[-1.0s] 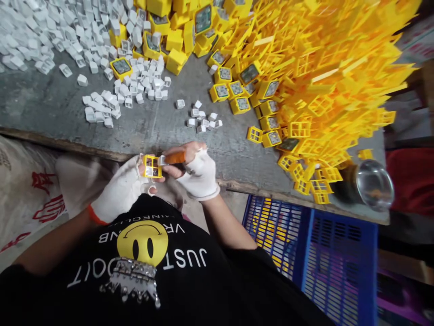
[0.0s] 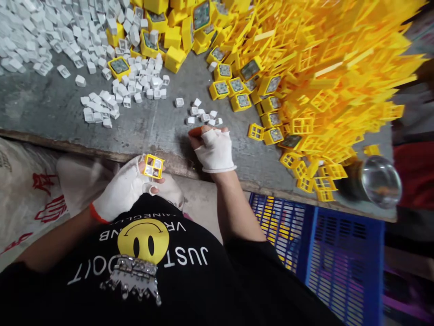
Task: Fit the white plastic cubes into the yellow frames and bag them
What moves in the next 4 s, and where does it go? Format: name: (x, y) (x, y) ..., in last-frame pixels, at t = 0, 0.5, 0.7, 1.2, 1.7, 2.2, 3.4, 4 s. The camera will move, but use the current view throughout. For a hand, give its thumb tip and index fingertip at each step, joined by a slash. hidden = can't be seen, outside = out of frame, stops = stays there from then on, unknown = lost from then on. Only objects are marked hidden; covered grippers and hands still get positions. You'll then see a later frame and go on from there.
yellow grid frame: (149, 165) (149, 166) (155, 166) (155, 173) (155, 178) (155, 164) (144, 166) (141, 170)
yellow square housing: (273, 136) (273, 136) (273, 136) (273, 136) (273, 136) (273, 136) (273, 124) (208, 141)
small white cube: (191, 120) (191, 120) (176, 146) (161, 166) (162, 175) (157, 158) (149, 161) (144, 165)
small white cube: hidden hidden hidden hidden hidden (188, 150) (148, 170) (145, 174)
right hand: (195, 136)/(193, 135) (198, 134)/(192, 130) (175, 148)/(174, 144) (163, 175)/(159, 168) (194, 145)/(186, 142) (185, 151)/(182, 144) (256, 133)/(266, 126) (230, 137)/(220, 130)

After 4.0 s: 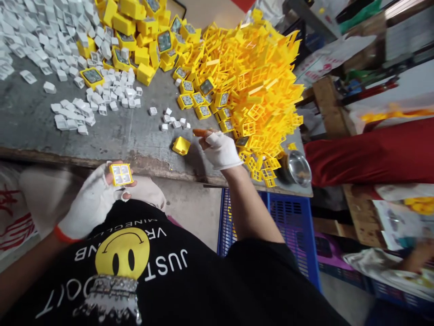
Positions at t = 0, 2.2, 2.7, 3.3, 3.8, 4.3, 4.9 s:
yellow grid frame: (216, 135) (216, 135) (225, 132) (144, 174) (136, 165) (130, 168) (129, 167)
small white cube: hidden hidden hidden (196, 122) (181, 136) (134, 172) (132, 172)

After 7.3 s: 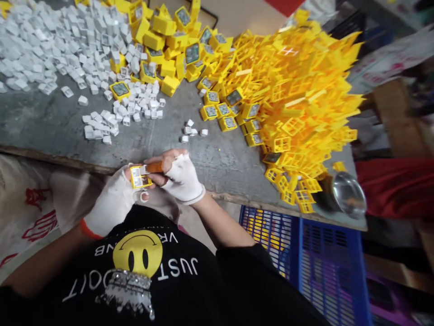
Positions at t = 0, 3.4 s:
small white cube: (144, 169) (128, 186)
right hand: (147, 177)/(143, 169) (170, 170)/(160, 151)

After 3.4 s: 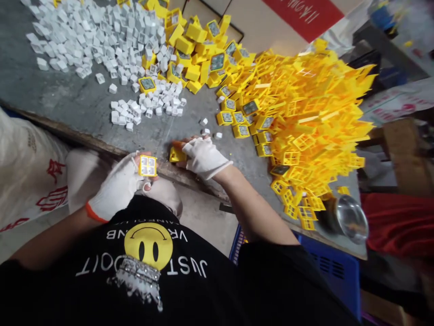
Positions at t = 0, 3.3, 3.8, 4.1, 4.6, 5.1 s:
yellow grid frame: hidden hidden (222, 157) (172, 178) (163, 162) (169, 161)
small white cube: (218, 136) (218, 136) (218, 136) (218, 136) (210, 137) (194, 156)
right hand: (181, 164)/(174, 144) (310, 134)/(297, 150) (228, 158)/(227, 165) (194, 158)/(195, 157) (212, 142)/(210, 136) (191, 158)/(192, 153)

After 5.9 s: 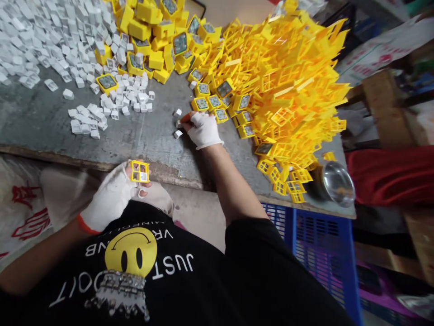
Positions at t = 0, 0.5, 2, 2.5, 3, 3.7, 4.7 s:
yellow grid frame: (140, 171) (142, 174) (131, 173) (130, 175) (128, 176) (128, 175) (125, 181)
yellow square housing: (200, 104) (200, 104) (200, 104) (200, 104) (200, 104) (174, 139) (134, 179)
small white cube: (144, 177) (140, 180) (132, 179) (130, 181) (128, 184) (127, 181) hidden
small white cube: (178, 123) (147, 167) (134, 169) (132, 171) (131, 173) (130, 170) hidden
small white cube: (178, 134) (178, 134) (130, 177) (129, 179) (127, 180) (128, 179) hidden
small white cube: (178, 113) (178, 113) (175, 135) (146, 164) (123, 173) (123, 171) hidden
left hand: (137, 164)/(140, 166) (136, 167)/(143, 166) (125, 169)/(131, 166) unknown
right hand: (183, 124)/(181, 124) (149, 164)/(153, 166) (173, 149)/(167, 142) (143, 160)/(147, 163) (152, 143)/(150, 138) (171, 148)/(180, 130) (133, 200)/(129, 166)

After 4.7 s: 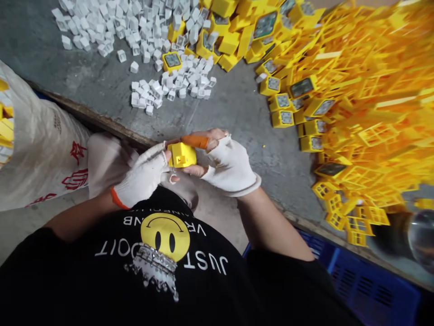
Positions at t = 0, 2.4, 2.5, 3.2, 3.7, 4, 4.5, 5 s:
yellow grid frame: hidden hidden hidden hidden (165, 151) (146, 153) (155, 149) (152, 149)
small white cube: hidden hidden hidden hidden hidden hidden (171, 119) (155, 142)
bunch of white cubes: hidden hidden hidden hidden (149, 88) (141, 99) (201, 118) (212, 116)

